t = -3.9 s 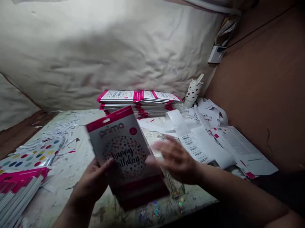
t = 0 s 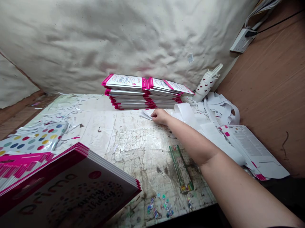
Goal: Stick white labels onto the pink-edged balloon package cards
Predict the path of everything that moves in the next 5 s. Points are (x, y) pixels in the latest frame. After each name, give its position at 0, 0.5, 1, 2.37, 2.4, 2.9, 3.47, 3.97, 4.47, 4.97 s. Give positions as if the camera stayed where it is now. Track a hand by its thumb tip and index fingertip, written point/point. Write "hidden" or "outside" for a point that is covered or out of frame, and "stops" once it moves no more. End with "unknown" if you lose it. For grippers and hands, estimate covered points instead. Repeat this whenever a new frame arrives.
bundle of pink-edged balloon packages: hidden hidden (111, 189) (153, 160) stops
white paper band: (149, 116) (147, 116) (167, 141) (167, 141) (167, 141) (167, 141) (167, 141) (167, 141) (167, 141) (118, 174)
barcode label backing strip: (193, 124) (193, 124) (193, 124) (201, 138) (200, 137) (209, 132) (214, 132) (211, 130) (204, 143) (204, 143)
white barcode label: hidden hidden hidden hidden hidden hidden (217, 126) (226, 127) (171, 124) (168, 124)
right hand: (155, 119)/(152, 120) (152, 117)/(150, 118) (141, 182)/(131, 167) (202, 124)/(205, 123) (202, 124)/(206, 123) (216, 121)/(215, 110) (221, 131)/(222, 128) (224, 142)/(221, 138) (181, 144)/(172, 123) (179, 139)/(171, 122)

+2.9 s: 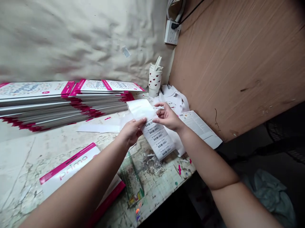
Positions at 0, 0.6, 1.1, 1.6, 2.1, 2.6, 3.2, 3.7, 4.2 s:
white paper band: (126, 150) (126, 150) (126, 150) (126, 150) outside (78, 181) (80, 189) (74, 191) (72, 197)
barcode label backing strip: (153, 131) (156, 131) (155, 129) (146, 147) stops
white barcode label: hidden (156, 124) (163, 123) (113, 134) (114, 133) (60, 175) (72, 178) (70, 175) (70, 169)
left hand: (149, 118)/(148, 118) (151, 118)/(154, 121) (150, 115)/(154, 118) (41, 198)/(31, 194) outside (63, 200)/(61, 203) (78, 192)/(73, 195) (71, 190)/(82, 190) (97, 219)/(85, 198)
right hand: (153, 119)/(154, 107) (159, 129)/(159, 125) (162, 139)/(156, 137) (129, 153)/(113, 133) (128, 148)/(118, 131) (84, 198)/(60, 182) (101, 203)/(77, 183) (102, 202)/(73, 184) (83, 186)/(82, 168)

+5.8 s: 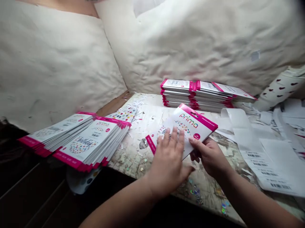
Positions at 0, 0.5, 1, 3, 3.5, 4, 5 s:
bundle of pink-edged balloon packages: (224, 89) (224, 89) (224, 89) (213, 80) (219, 77) (211, 124) (228, 163)
white paper band: hidden hidden (196, 115) (164, 140) stops
right hand: (191, 139)/(190, 143) (180, 145)/(177, 144) (202, 121)/(202, 121) (213, 91)/(211, 85) (220, 84)/(215, 80) (217, 160)/(206, 152) (236, 176)/(235, 168)

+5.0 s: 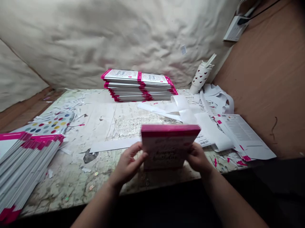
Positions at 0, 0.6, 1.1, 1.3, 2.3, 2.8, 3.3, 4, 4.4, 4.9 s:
barcode label backing strip: (194, 120) (194, 120) (193, 123) (196, 119) (201, 117) (193, 123) stops
bundle of pink-edged balloon packages: (168, 147) (141, 146) stops
white paper band: (119, 144) (119, 144) (119, 144) (119, 144) (119, 144) (122, 143) (117, 146) (143, 136) (135, 136) (133, 136)
white barcode label: hidden hidden hidden hidden (210, 113) (161, 120) (160, 118) (146, 120) (133, 127) (135, 134)
left hand: (143, 153)/(147, 144) (117, 159)/(115, 150) (158, 134)/(158, 132) (188, 113)/(183, 114) (202, 108)/(202, 110) (120, 141)/(118, 137) unknown
right hand: (179, 152)/(179, 147) (145, 138)/(148, 131) (195, 118)/(200, 116) (192, 110)/(195, 111) (212, 126)/(208, 123) (169, 138)/(163, 118) (169, 138)/(163, 119) (151, 137)/(147, 119) (143, 147)/(137, 129) (144, 154)/(138, 137)

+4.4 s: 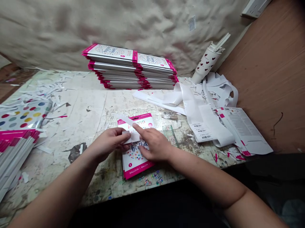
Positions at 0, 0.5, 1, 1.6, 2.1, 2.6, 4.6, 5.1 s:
bundle of pink-edged balloon packages: (138, 146) (138, 146) (138, 146) (138, 146) (138, 146) (138, 146) outside hidden
white barcode label: (128, 120) (130, 129) (133, 128) (133, 127) (139, 116) (139, 134) hidden hidden
left hand: (135, 136)/(129, 139) (128, 135)/(126, 135) (135, 135)/(133, 136) (137, 134)/(135, 140) (141, 153)/(138, 140) (141, 154)/(138, 140) (16, 175)/outside unknown
right hand: (140, 144)/(133, 124) (141, 151)/(134, 133) (141, 151)/(135, 131) (142, 150)/(135, 130) (145, 132)/(145, 119) (143, 131)/(145, 130) (124, 151)/(115, 108) (147, 119)/(143, 115)

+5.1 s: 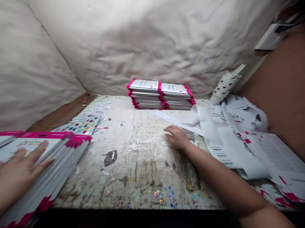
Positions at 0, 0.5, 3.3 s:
bundle of pink-edged balloon packages: (144, 85) (144, 85) (128, 161)
white paper band: hidden (171, 118) (155, 152)
right hand: (167, 135)/(164, 132) (178, 126)/(181, 119) (147, 146)/(136, 144)

